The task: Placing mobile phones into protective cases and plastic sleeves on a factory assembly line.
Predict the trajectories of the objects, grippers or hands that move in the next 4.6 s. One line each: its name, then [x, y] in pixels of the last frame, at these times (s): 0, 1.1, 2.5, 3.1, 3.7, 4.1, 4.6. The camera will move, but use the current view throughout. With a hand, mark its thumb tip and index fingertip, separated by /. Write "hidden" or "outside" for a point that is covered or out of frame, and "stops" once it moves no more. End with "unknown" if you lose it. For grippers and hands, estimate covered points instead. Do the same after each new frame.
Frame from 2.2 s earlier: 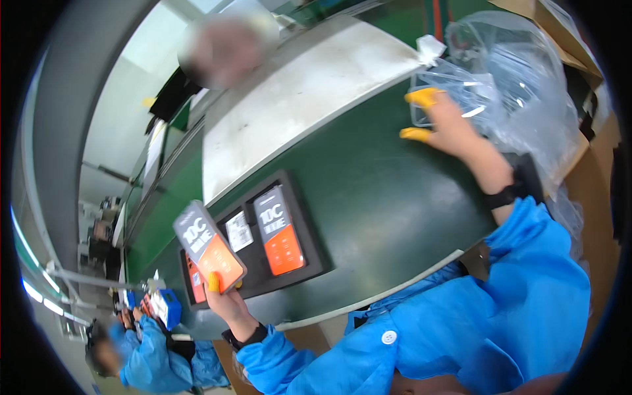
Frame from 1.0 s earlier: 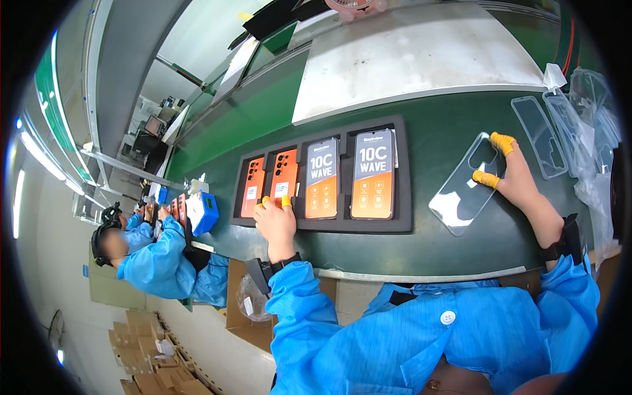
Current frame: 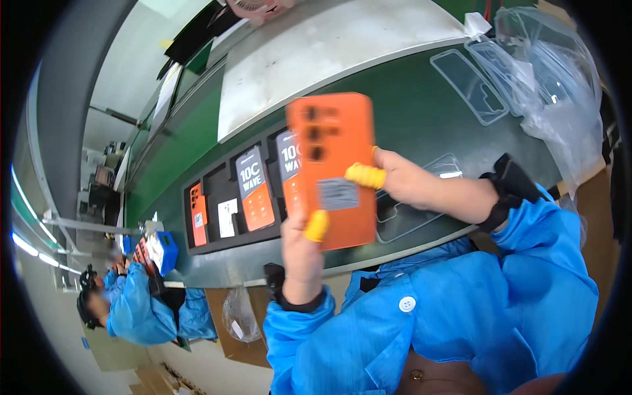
orange 10C Wave phone: [333, 170] [424, 224] [400, 179] [394, 186] [398, 186] [377, 176] [361, 143]
clear phone case: [417, 205] [417, 205] [395, 183] [395, 184] [401, 184] [381, 174] [363, 142]
left hand: [318, 215]/[322, 200] [372, 240]/[365, 189] [382, 230]/[353, 180] [377, 219]/[357, 192] [371, 210]/[361, 186] [334, 193]/[328, 168] [354, 196]/[350, 177]
right hand: [348, 172]/[336, 161] [424, 234]/[426, 223] [423, 215]/[389, 149] [396, 217]/[389, 143] [404, 214]/[379, 168] [407, 172]/[392, 144] [387, 159]/[376, 152]

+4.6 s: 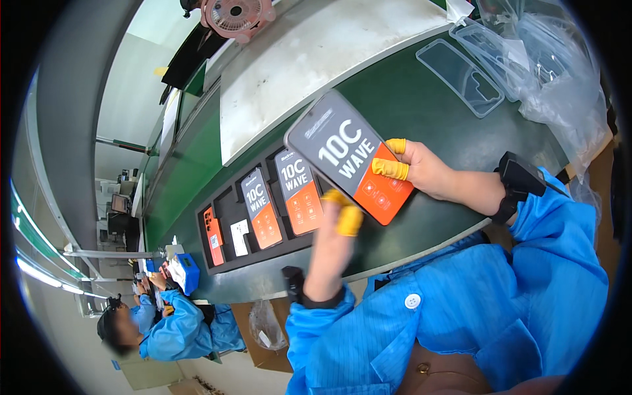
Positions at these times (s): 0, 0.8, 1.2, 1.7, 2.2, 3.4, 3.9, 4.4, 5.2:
orange 10C Wave phone: [351, 156] [372, 144] [370, 128] [362, 135] [202, 214] [229, 222] stops
orange 10C Wave phone: [213, 236] [213, 236] [213, 236] [213, 236] [213, 236] [213, 236] [213, 236] [212, 231] [198, 235]
clear phone case: [351, 156] [375, 143] [372, 127] [364, 135] [203, 214] hidden hidden hidden hidden
clear phone case: [459, 78] [459, 78] [459, 78] [459, 78] [457, 76] [429, 119] [397, 147] [390, 183] [405, 163]
white label slip: [240, 237] [240, 237] [237, 223] [228, 205] [228, 205] hidden hidden hidden hidden
left hand: [351, 208]/[346, 189] [361, 205]/[352, 195] [241, 235]/[238, 224] [296, 209]/[287, 196] [204, 242]/[208, 228] [229, 240]/[220, 240] [234, 242]/[227, 241] [216, 254]/[208, 253] [189, 245]/[197, 248]
right hand: [378, 169]/[367, 161] [386, 167]/[380, 153] [382, 148]/[379, 135] [378, 153]/[370, 142] [427, 83]/[434, 56] [444, 89]/[440, 74] [429, 148]/[408, 122] [419, 185]/[390, 147] [419, 151]/[419, 135]

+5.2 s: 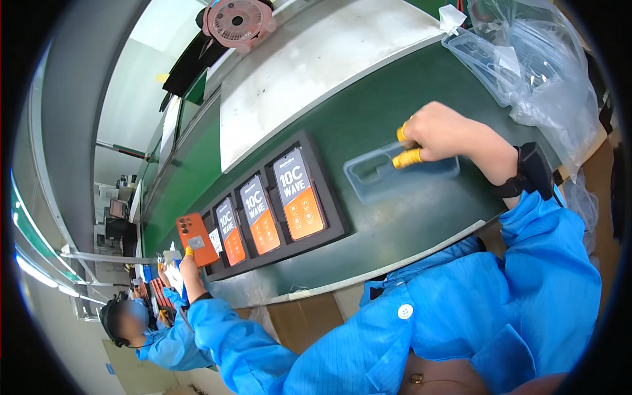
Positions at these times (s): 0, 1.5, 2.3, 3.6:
orange 10C Wave phone: [197, 240] [367, 172] [372, 176] [402, 123]
clear phone case: [400, 170] [361, 175] [374, 176] [395, 125]
left hand: [188, 250]/[196, 253] [387, 237]/[320, 180] [365, 200]/[347, 188] [228, 243]/[219, 244]
right hand: [413, 158]/[413, 143] [384, 197]/[373, 125] [391, 180]/[397, 143] [409, 109]/[395, 117]

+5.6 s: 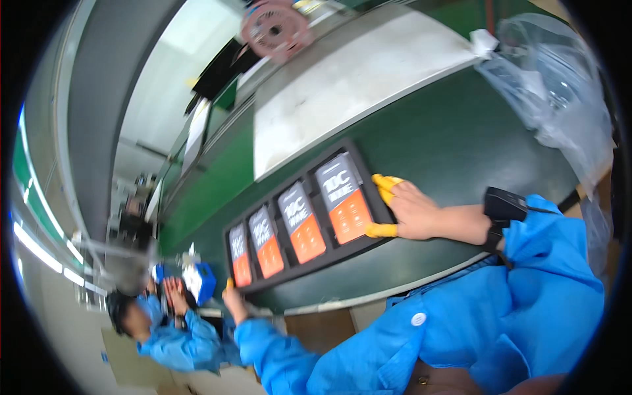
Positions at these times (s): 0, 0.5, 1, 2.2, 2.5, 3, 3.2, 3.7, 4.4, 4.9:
orange 10C Wave phone: [301, 222] [340, 115] [378, 72] [383, 69] stops
orange 10C Wave phone: [266, 241] [281, 150] [337, 93] stops
orange 10C Wave phone: [239, 255] [231, 179] [299, 116] stops
black foam phone tray: [304, 221] [325, 129] [366, 84] stops
large clear plastic bag: [553, 94] [553, 94] [553, 94] [553, 94] [553, 94] [553, 94] [553, 94] [545, 82] [564, 100] [558, 99]
small bunch of clear phone cases: [512, 89] [512, 89] [512, 89] [518, 60] [483, 38] [420, 80] [395, 150] [391, 170] stops
left hand: [232, 282]/[236, 281] [215, 222]/[218, 210] [294, 166]/[293, 166] [381, 168]/[362, 154] [380, 169]/[365, 156] [382, 166]/[369, 149] [388, 173]/[373, 144] [383, 168]/[381, 159] [375, 167]/[376, 160] [378, 173]/[378, 165]
right hand: [376, 228]/[380, 185] [440, 88]/[445, 72] [447, 57]/[448, 48] [520, 69]/[525, 59] [492, 44]/[488, 22] [447, 97]/[437, 56] [409, 147]/[400, 121] [521, 107]/[520, 75] [567, 104]/[568, 73] [556, 95]/[555, 63]

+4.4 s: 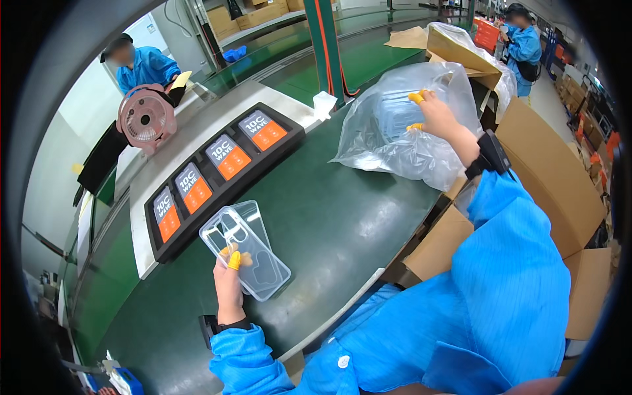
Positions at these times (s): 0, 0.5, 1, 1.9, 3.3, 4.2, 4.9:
large clear plastic bag: [410, 123] [404, 125] [407, 140] [264, 219] [224, 273] [210, 277] [210, 277]
small bunch of clear phone cases: [245, 251] [247, 255] [250, 254] hidden [152, 306] [90, 373] [337, 170]
thick stack of clear phone cases: [400, 114] [398, 113] [394, 121] [245, 192] [371, 135] [375, 124] [377, 125]
left hand: [235, 251]/[235, 244] [238, 256]/[238, 249] [241, 255]/[241, 246] [202, 250]/[212, 228] [163, 320]/[167, 307] unknown
right hand: [414, 126]/[411, 97] [400, 123]/[398, 94] [398, 125]/[396, 98] [211, 143]/[209, 160] [354, 152]/[347, 110] [380, 128]/[377, 106] [356, 186]/[349, 163]

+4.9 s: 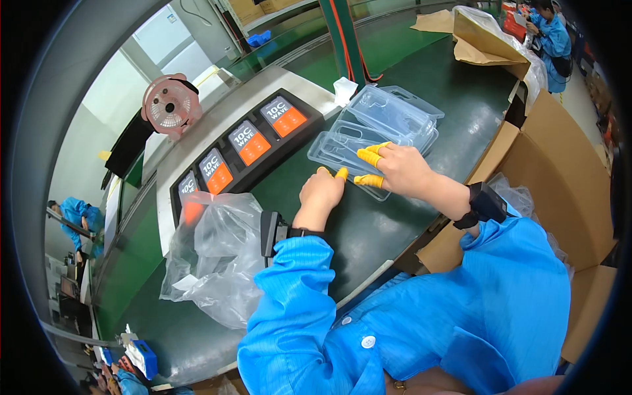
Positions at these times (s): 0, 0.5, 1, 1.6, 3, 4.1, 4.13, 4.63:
large clear plastic bag: [217, 255] [217, 255] [217, 255] [247, 272] [262, 234] [275, 246] [278, 246] [285, 224]
small bunch of clear phone cases: [354, 158] [351, 147] [371, 131] [376, 134] stops
clear phone case: hidden hidden hidden hidden hidden [263, 235] [267, 235] [379, 63]
left hand: [341, 171]/[329, 178] [368, 268]/[352, 253] [201, 312]/[193, 311] [253, 309]/[244, 310] [239, 275]/[237, 260] [240, 256]/[250, 259] [240, 254]/[250, 257] [229, 253]/[248, 254]
right hand: [370, 176]/[364, 152] [359, 178]/[356, 149] [384, 155]/[375, 127] [289, 271]/[277, 265] [296, 223]/[290, 217] [290, 215]/[279, 205] [291, 224]/[281, 209] [417, 76]/[419, 69]

